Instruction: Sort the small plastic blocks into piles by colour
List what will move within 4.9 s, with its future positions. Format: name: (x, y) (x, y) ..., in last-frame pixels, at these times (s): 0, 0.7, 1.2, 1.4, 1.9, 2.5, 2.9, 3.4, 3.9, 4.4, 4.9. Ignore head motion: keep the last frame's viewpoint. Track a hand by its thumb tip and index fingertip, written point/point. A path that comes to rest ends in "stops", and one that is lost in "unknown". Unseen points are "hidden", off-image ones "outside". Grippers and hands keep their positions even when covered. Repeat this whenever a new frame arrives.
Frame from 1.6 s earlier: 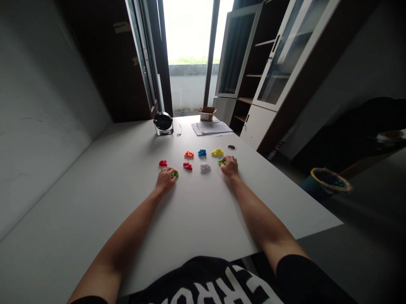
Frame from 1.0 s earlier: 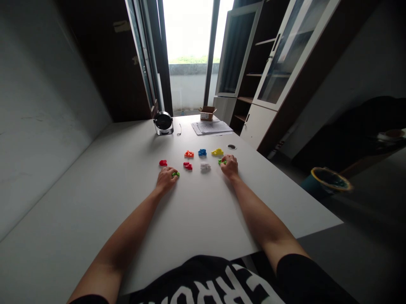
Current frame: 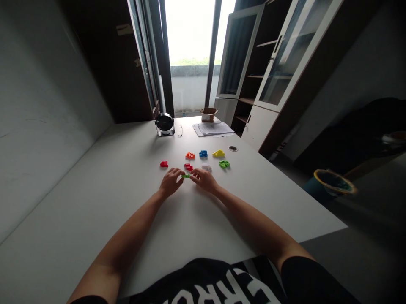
small green plastic block: (187, 177) (189, 176) (191, 176) (189, 176) (189, 176) (191, 176) (193, 176) (221, 158) (224, 162) stops
right hand: (191, 177)/(190, 175) (192, 180)/(191, 178) (191, 178)/(190, 173) (191, 178)/(191, 176) (191, 179)/(192, 178) (193, 176)/(192, 175) (193, 176)/(194, 175) (222, 159)/(221, 157) (226, 163)/(224, 161) stops

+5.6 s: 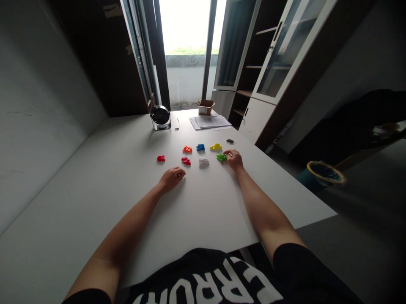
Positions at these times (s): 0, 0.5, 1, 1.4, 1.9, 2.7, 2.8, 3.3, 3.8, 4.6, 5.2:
small red plastic block: (160, 160) (160, 160) (161, 161) (167, 167) (174, 165) hidden hidden hidden (173, 170) (183, 170) (185, 170)
small red plastic block: (162, 157) (162, 157) (164, 160) (168, 165) (180, 165) (183, 164) stops
left hand: (182, 175)/(185, 176) (163, 164)/(165, 162) (163, 165)/(164, 161) (166, 167)/(166, 167) (173, 170)/(175, 164) (180, 174)/(182, 167) (181, 173)/(185, 165) (182, 174)/(186, 164) (173, 171)/(175, 166) (179, 173)/(182, 171) (182, 172)/(183, 168)
right hand: (228, 155)/(225, 155) (228, 154)/(224, 153) (202, 158)/(198, 159) (186, 178)/(181, 179) (187, 176)/(183, 177) (191, 172)/(186, 171) (191, 172)/(186, 171) (192, 170)/(188, 170) (192, 171)/(187, 171) (187, 171)/(185, 169) (186, 171)/(185, 168)

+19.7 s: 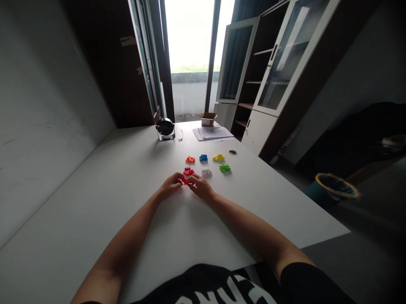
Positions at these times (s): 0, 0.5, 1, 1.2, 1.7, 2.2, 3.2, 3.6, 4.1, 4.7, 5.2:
small red plastic block: (185, 181) (185, 181) (186, 180) (186, 180) (185, 180) (185, 180) (186, 181) (187, 180) (186, 181) (192, 174) (192, 179)
right hand: (189, 184)/(188, 184) (189, 185)/(187, 184) (189, 183)/(189, 181) (189, 183)/(189, 181) (188, 184)/(188, 183) (187, 183)/(188, 183) (189, 185)/(189, 184) (189, 184)/(186, 180) (188, 184)/(187, 180) (191, 173)/(191, 171) (194, 175)/(194, 172)

